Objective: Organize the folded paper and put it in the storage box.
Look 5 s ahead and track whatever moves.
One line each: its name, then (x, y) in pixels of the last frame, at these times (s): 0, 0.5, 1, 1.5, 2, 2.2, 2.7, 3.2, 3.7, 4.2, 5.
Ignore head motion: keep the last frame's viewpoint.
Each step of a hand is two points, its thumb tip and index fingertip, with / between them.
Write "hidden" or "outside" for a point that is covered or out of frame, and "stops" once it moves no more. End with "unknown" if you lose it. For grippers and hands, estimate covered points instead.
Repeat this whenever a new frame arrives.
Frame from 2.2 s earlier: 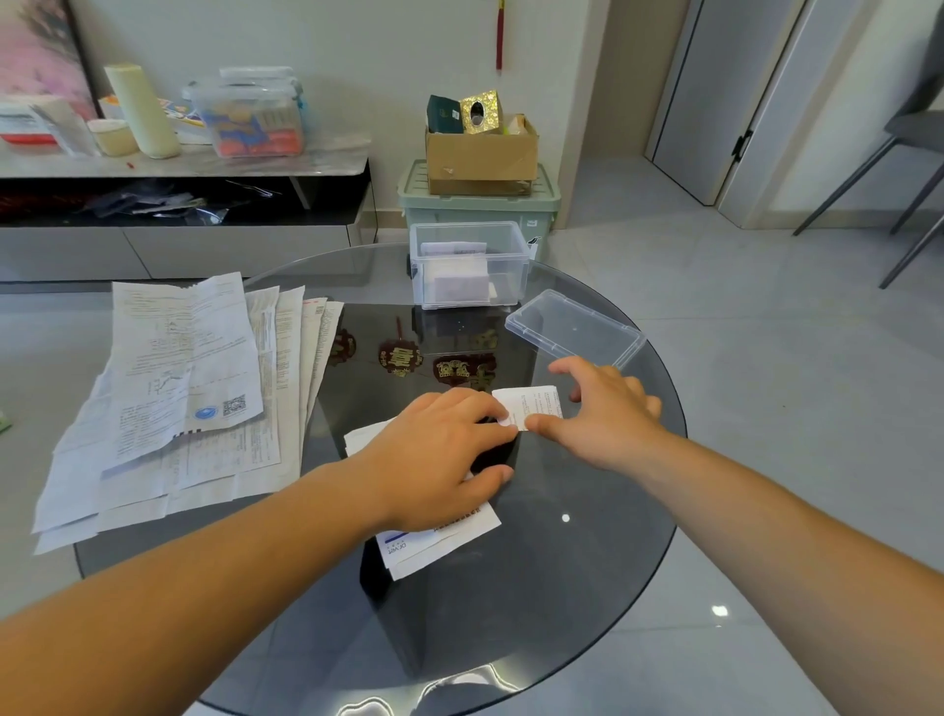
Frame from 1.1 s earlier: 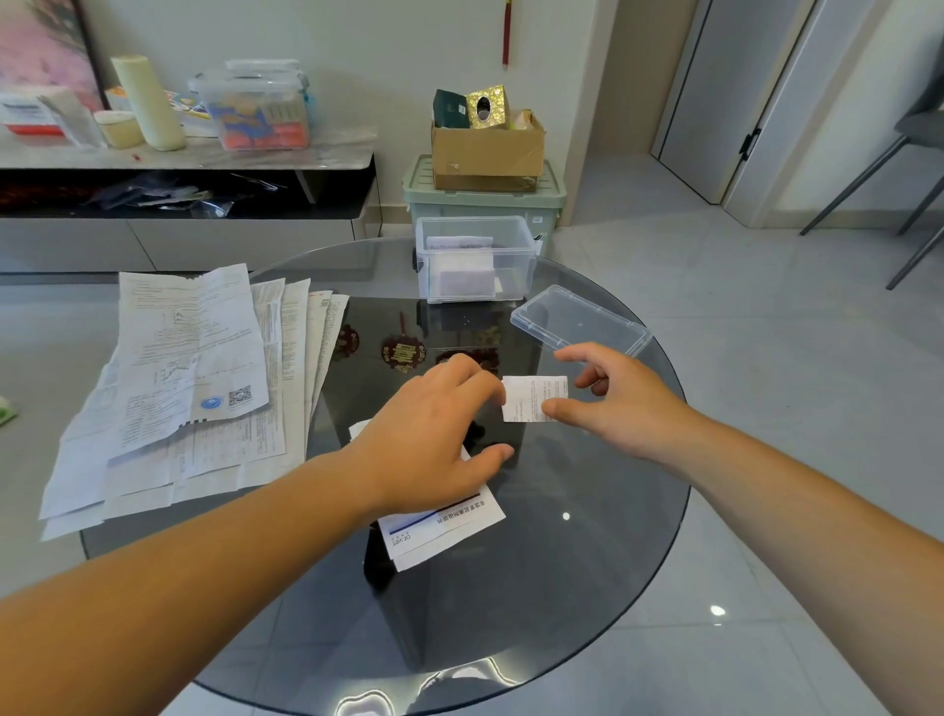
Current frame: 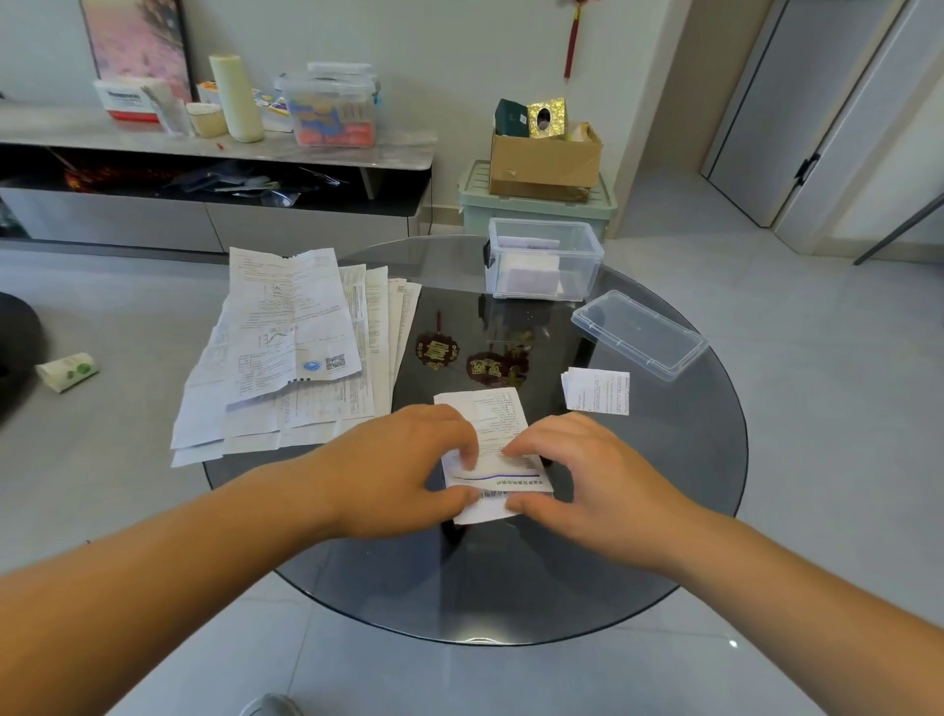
white leaflet with blue stripe: (491, 443) (488, 437) (486, 440) (484, 444) (484, 439) (484, 432) (490, 428) (495, 441) (492, 439) (495, 443) (587, 380)
left hand: (484, 488)/(485, 460) (481, 425)/(477, 390) (486, 452)/(491, 424) (456, 469)/(488, 430) (468, 480)/(481, 441) (462, 460)/(472, 439) (498, 441)/(509, 406) (506, 453)/(505, 428) (476, 440)/(505, 420) (501, 468)/(490, 424) (576, 412)/(559, 345)
right hand: (502, 496)/(496, 449) (512, 437)/(521, 373) (498, 478)/(485, 461) (527, 483)/(503, 466) (504, 472)/(497, 454) (499, 470)/(493, 455) (499, 447)/(500, 419) (506, 448)/(511, 438) (502, 466)/(512, 430) (501, 451)/(515, 438) (603, 368)/(614, 365)

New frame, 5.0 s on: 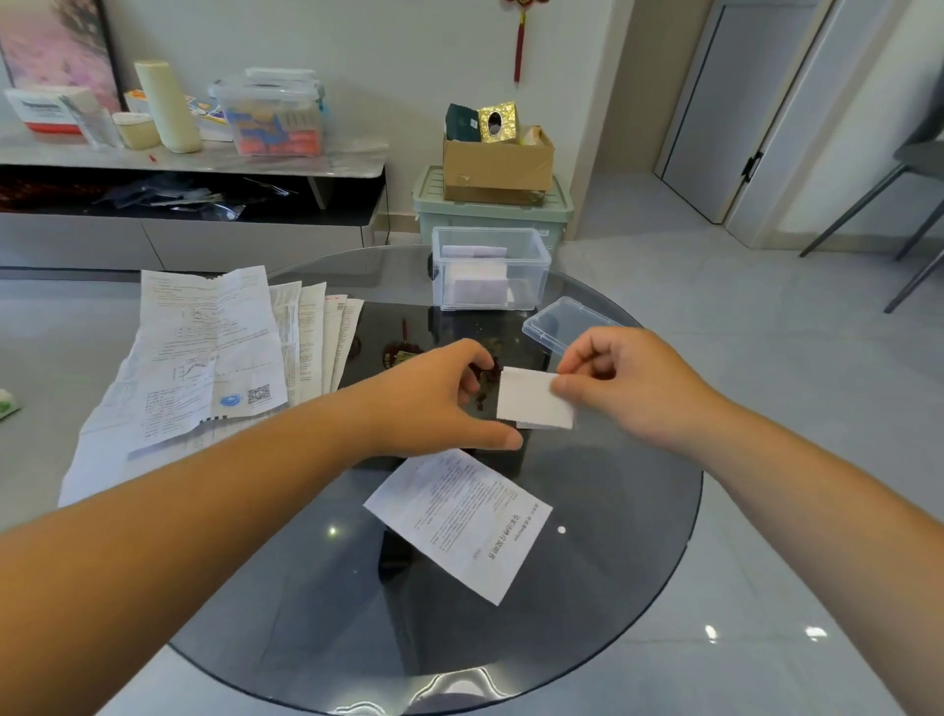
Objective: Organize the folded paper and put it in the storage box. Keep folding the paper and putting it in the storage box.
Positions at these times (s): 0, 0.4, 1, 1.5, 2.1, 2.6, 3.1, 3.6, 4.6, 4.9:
small folded white leaflet: (540, 427) (556, 419) (559, 420) (560, 417) (565, 401) (535, 383) (519, 203) (492, 208) (484, 235) hidden
white leaflet with blue stripe: (534, 399) (554, 408) (555, 407) (556, 412) (560, 401) (533, 390) (521, 217) (494, 220) (486, 246) hidden
left hand: (521, 436)/(504, 361) (555, 418)/(542, 384) (552, 428)/(541, 390) (553, 433)/(544, 405) (555, 419)/(559, 371) (525, 387)/(520, 384) (489, 289)/(476, 240) (494, 296)/(473, 251) (487, 296)/(481, 235) (491, 294)/(478, 229)
right hand: (549, 385)/(560, 381) (562, 395)/(569, 394) (549, 422)/(550, 394) (548, 427)/(557, 393) (552, 413)/(558, 379) (537, 376)/(535, 380) (537, 212)/(534, 216) (509, 215)/(504, 219) (478, 230)/(479, 237) (483, 220)/(479, 224)

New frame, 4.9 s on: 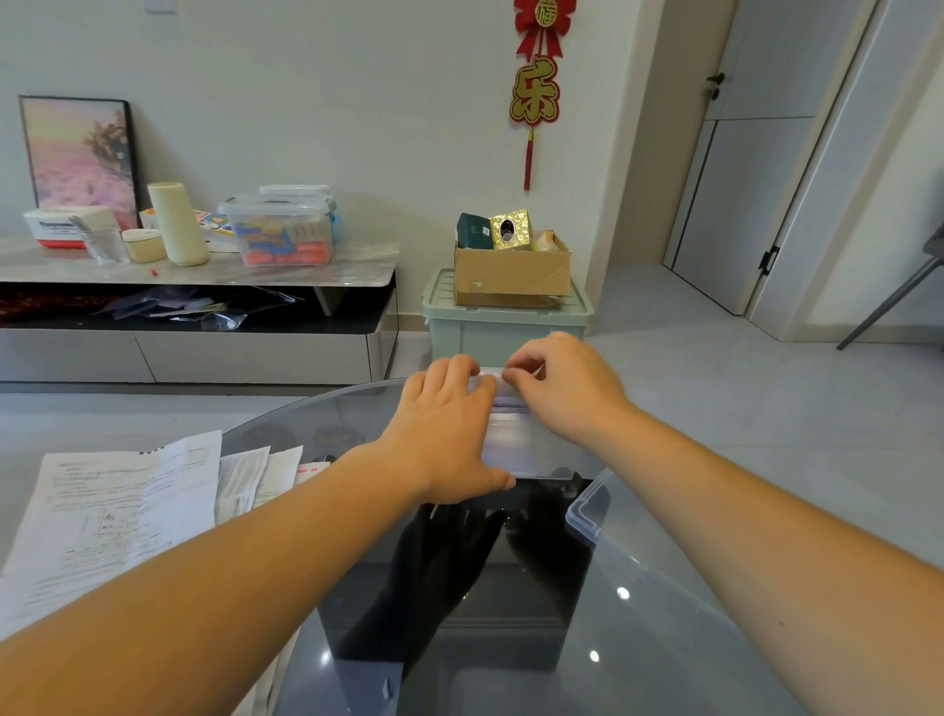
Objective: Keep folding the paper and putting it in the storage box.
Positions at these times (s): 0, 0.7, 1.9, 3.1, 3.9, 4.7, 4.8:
left hand: (519, 469)/(499, 376) (514, 480)/(500, 373) outside outside outside outside outside
right hand: (505, 366)/(500, 370) (508, 399)/(492, 392) outside outside outside outside outside

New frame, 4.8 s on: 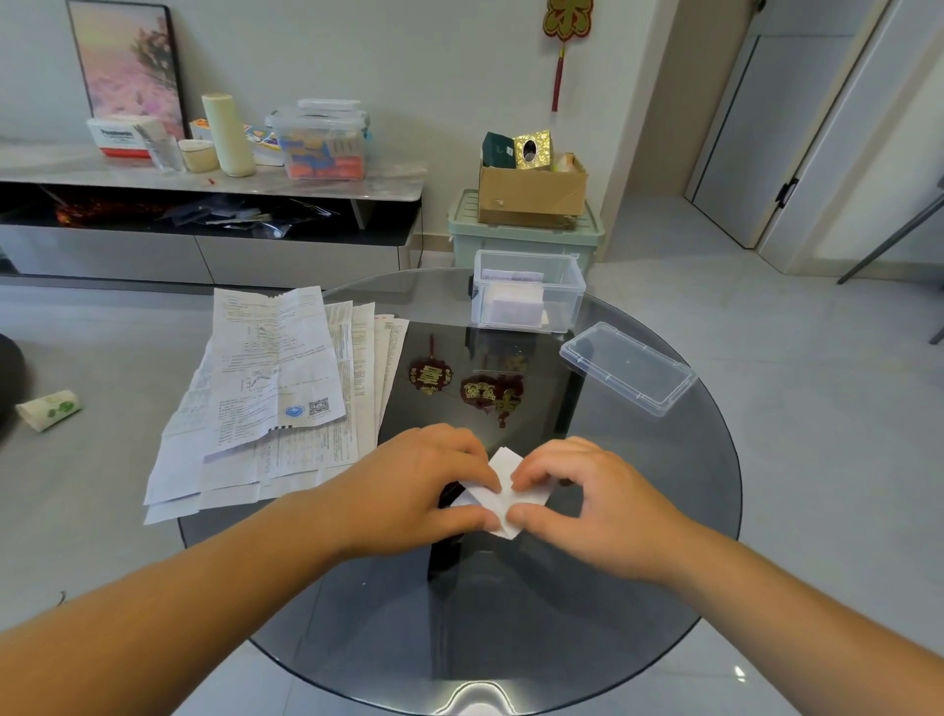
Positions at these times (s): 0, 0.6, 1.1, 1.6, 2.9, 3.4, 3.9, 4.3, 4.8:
small white printed sheet: (503, 493) (523, 473) (526, 472) (529, 476) (521, 252) (516, 255) (512, 253) (511, 259) hidden
left hand: (500, 517)/(507, 491) (519, 487)/(521, 451) (525, 492)/(519, 457) (527, 479)/(511, 458) (527, 316)/(516, 276) (526, 322)/(515, 283) (529, 320)/(518, 282) (528, 317)/(521, 280) (522, 311)/(519, 246)
right hand: (506, 514)/(508, 491) (525, 479)/(543, 470) (516, 503)/(514, 457) (516, 507)/(522, 468) (524, 243)/(523, 251) (520, 244)/(518, 249) (517, 242)/(515, 248) (515, 254)/(505, 261) (532, 240)/(520, 249)

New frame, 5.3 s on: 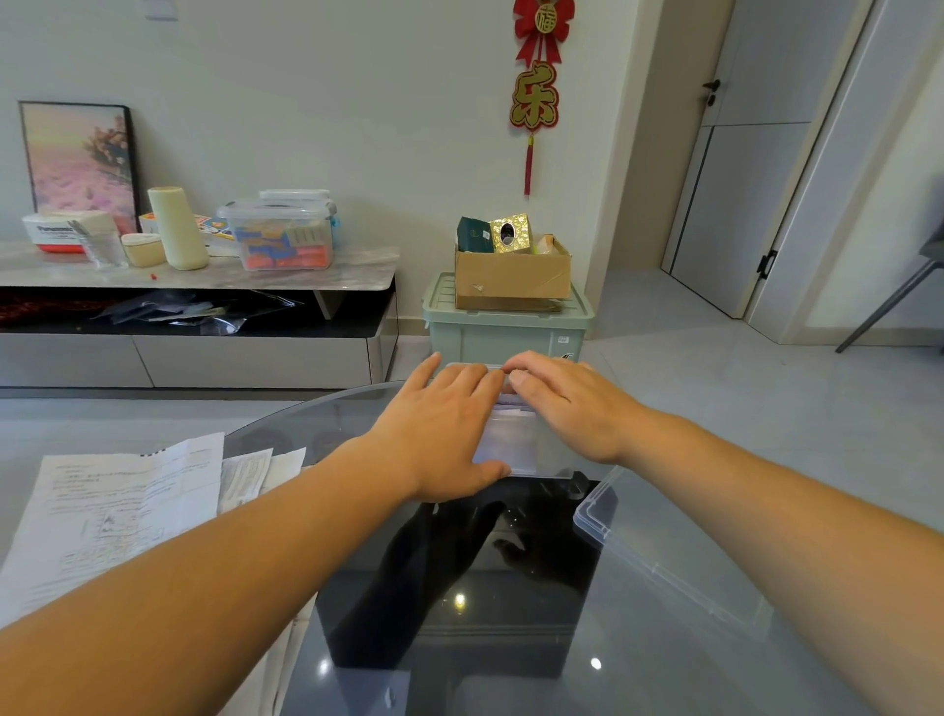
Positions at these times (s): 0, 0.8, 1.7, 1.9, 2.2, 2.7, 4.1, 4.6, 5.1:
creased leaflet with QR code: (121, 502) (121, 502) (280, 601) (341, 624) (346, 616) (338, 601) (378, 694) (391, 641) (392, 646)
stack of large printed sheets: (251, 472) (251, 472) outside outside (261, 690) stops
left hand: (518, 460)/(509, 371) (443, 516)/(413, 422) outside/(180, 610) outside/(255, 610) outside/(308, 662) outside outside outside/(262, 633) outside/(319, 656)
right hand: (513, 372)/(501, 384) (538, 479)/(517, 481) outside/(291, 654) outside/(387, 651) outside outside outside outside/(473, 581) outside/(425, 632)

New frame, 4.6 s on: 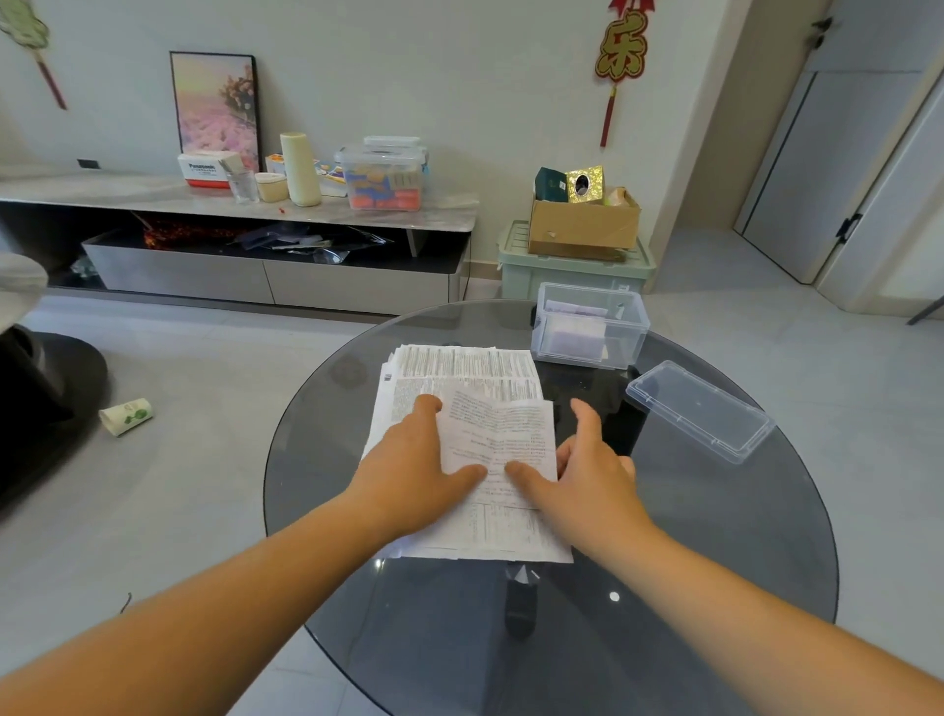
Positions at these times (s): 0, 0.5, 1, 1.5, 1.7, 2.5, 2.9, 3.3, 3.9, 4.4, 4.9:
creased leaflet with QR code: (497, 450) (497, 455) (487, 454) (498, 442) (514, 450) (524, 457) (527, 461) (529, 457) (582, 488) (590, 534) (629, 527)
left hand: (485, 462)/(450, 404) (481, 483)/(473, 428) (460, 468)/(450, 426) (487, 439)/(461, 365) (518, 490)/(510, 428) (496, 484)/(519, 455) (516, 462)/(513, 420) (531, 455)/(524, 394) (564, 472)/(553, 411) (533, 510)/(556, 515) (628, 544)/(627, 545)
right hand: (506, 454)/(567, 391) (511, 481)/(534, 421) (522, 491)/(508, 436) (505, 448)/(514, 413) (523, 437)/(524, 399) (521, 526)/(506, 486) (520, 532)/(504, 487) (531, 515)/(520, 483) (595, 521)/(592, 492) (675, 616)/(605, 542) (621, 596)/(614, 547)

